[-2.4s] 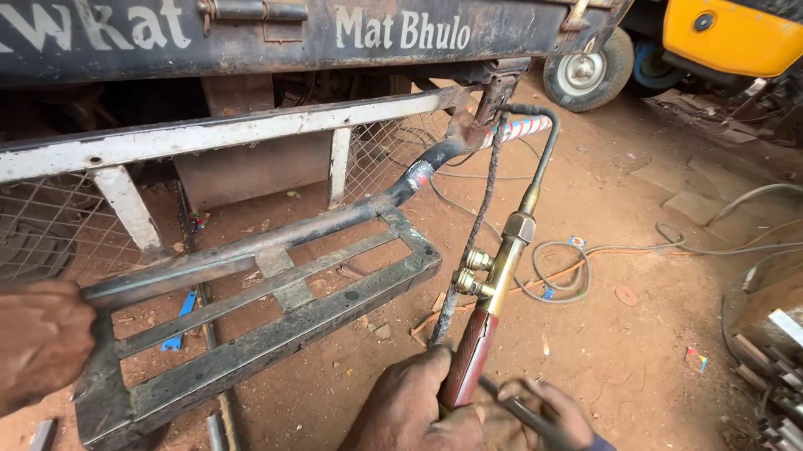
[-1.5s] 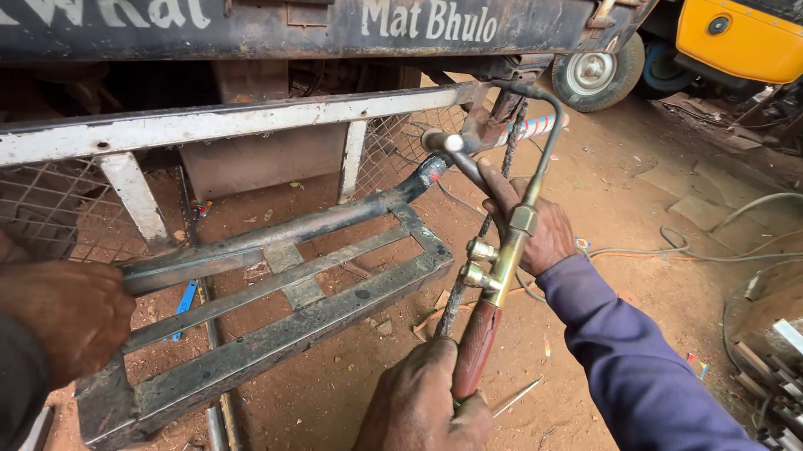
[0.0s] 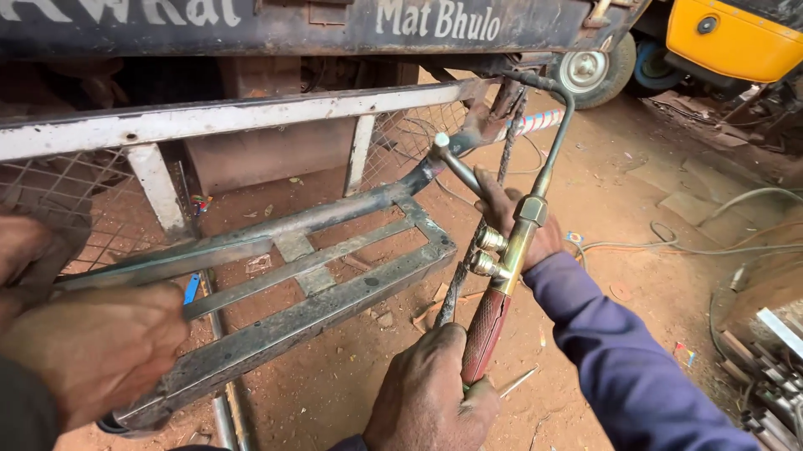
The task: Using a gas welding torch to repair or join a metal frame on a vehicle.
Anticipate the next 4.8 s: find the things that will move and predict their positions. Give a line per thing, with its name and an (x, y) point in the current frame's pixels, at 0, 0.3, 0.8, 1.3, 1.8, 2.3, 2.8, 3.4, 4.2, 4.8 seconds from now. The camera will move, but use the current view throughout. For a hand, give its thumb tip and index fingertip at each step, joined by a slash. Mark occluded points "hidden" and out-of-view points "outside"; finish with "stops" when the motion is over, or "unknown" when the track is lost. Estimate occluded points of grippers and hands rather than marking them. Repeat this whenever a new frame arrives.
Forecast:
brass gas welding torch with red handle: (517, 251) (522, 248) (522, 250) (521, 251) (522, 245) (515, 243) (508, 239) (501, 245) (501, 261) (519, 290)
steel hammer: (467, 175) (468, 183) (468, 149) (489, 171) (483, 196) (585, 211) (563, 167) (574, 161) hidden hidden
long dark rough rod: (489, 207) (491, 210) (490, 210) (489, 215) (495, 220) (497, 211) (492, 217) (488, 217) (473, 235) (464, 269)
left hand: (477, 385)/(458, 367) (480, 387)/(459, 368) (479, 388)/(457, 365) (473, 387)/(452, 353) (475, 377)/(454, 345) (475, 376)/(449, 340) (475, 372)/(449, 340) (472, 376)/(445, 344) (492, 400)/(466, 384) (425, 399)/(410, 396)
right hand: (482, 211)/(478, 170) (483, 219)/(482, 177) (484, 185)/(488, 146) (494, 202)/(502, 182) (493, 231)/(500, 216) (539, 224)/(560, 216) (513, 194)/(518, 192) (515, 199)/(518, 186) (496, 268)/(465, 278) (503, 244)/(505, 259)

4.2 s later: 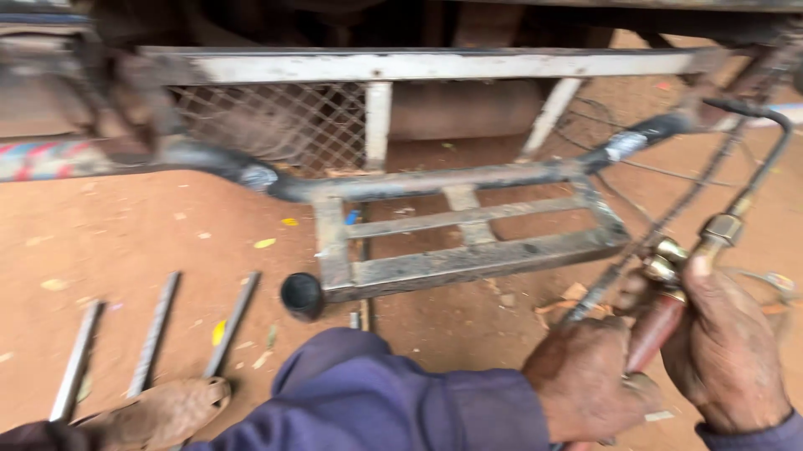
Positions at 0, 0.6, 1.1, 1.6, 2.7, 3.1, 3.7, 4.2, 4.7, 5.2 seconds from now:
brass gas welding torch with red handle: (703, 257) (667, 310) (684, 278) (692, 290) (462, 274) (415, 212) (419, 270) (418, 268) (409, 271) (406, 271)
long dark rough rod: (665, 223) (624, 262) (659, 238) (669, 229) (629, 271) (615, 285) stops
thin filler wire: hidden hidden hidden hidden hidden hidden hidden (201, 196) (208, 198) (223, 194)
left hand: (649, 392)/(615, 368) (543, 373)/(527, 365) (598, 398)/(584, 392) (601, 391)/(594, 368) unknown
right hand: (693, 262)/(640, 266) (662, 254)/(660, 270) (655, 284)/(681, 272) (664, 305)/(681, 295) (449, 292)/(457, 283) (397, 244)/(411, 257) (395, 292)/(410, 295) (393, 290)/(407, 289) (385, 292)/(395, 289) (385, 296)/(400, 297)

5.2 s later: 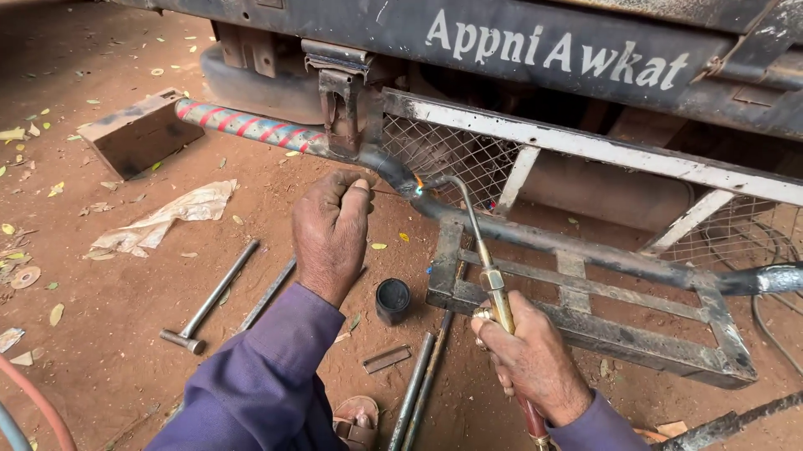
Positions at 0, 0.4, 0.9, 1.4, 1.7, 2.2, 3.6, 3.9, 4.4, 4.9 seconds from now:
brass gas welding torch with red handle: (501, 304) (500, 303) (498, 301) (497, 303) (496, 302) (431, 356) (425, 345) (423, 346) (515, 305) (506, 305)
thin filler wire: (390, 193) (392, 186) (395, 188) (397, 190) (397, 189) (385, 185) (361, 188) (357, 184) (380, 186) (398, 191)
left hand: (359, 184)/(368, 183) (364, 191)/(371, 180) (367, 191)/(373, 181) (369, 193)/(377, 184) (368, 192)/(376, 184) (335, 188)/(349, 190) (334, 185)/(342, 190) (329, 184)/(339, 185) (350, 177)/(356, 176) (369, 190)/(374, 183)
right hand: (475, 318)/(487, 326) (475, 322)/(486, 327) (474, 321)/(483, 324) (473, 322)/(482, 325) (473, 322)/(481, 322) (424, 377)/(439, 357) (419, 357)/(429, 359) (416, 366)/(427, 362) (493, 319)/(497, 327) (484, 318)/(491, 327)

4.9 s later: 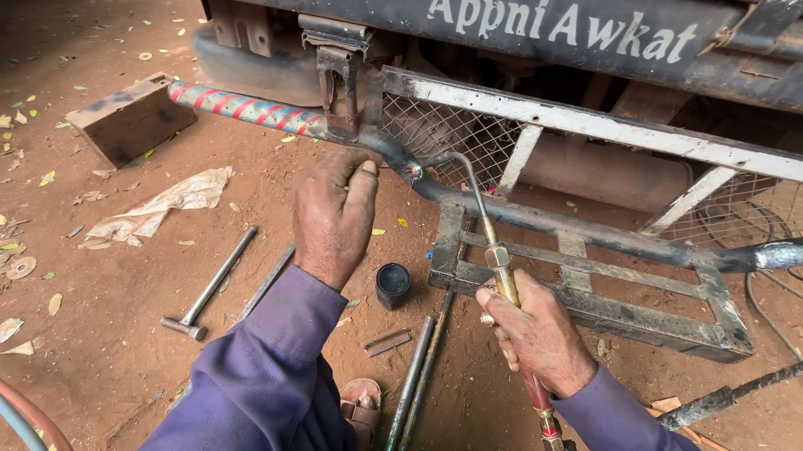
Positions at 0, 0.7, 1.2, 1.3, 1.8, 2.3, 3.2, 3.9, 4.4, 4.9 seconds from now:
left hand: (366, 166)/(371, 159) (379, 178)/(387, 167) (377, 176)/(382, 164) (376, 176)/(382, 164) (378, 175)/(383, 163) (374, 174)/(381, 163) (372, 173)/(377, 162) (373, 172)/(379, 161) stops

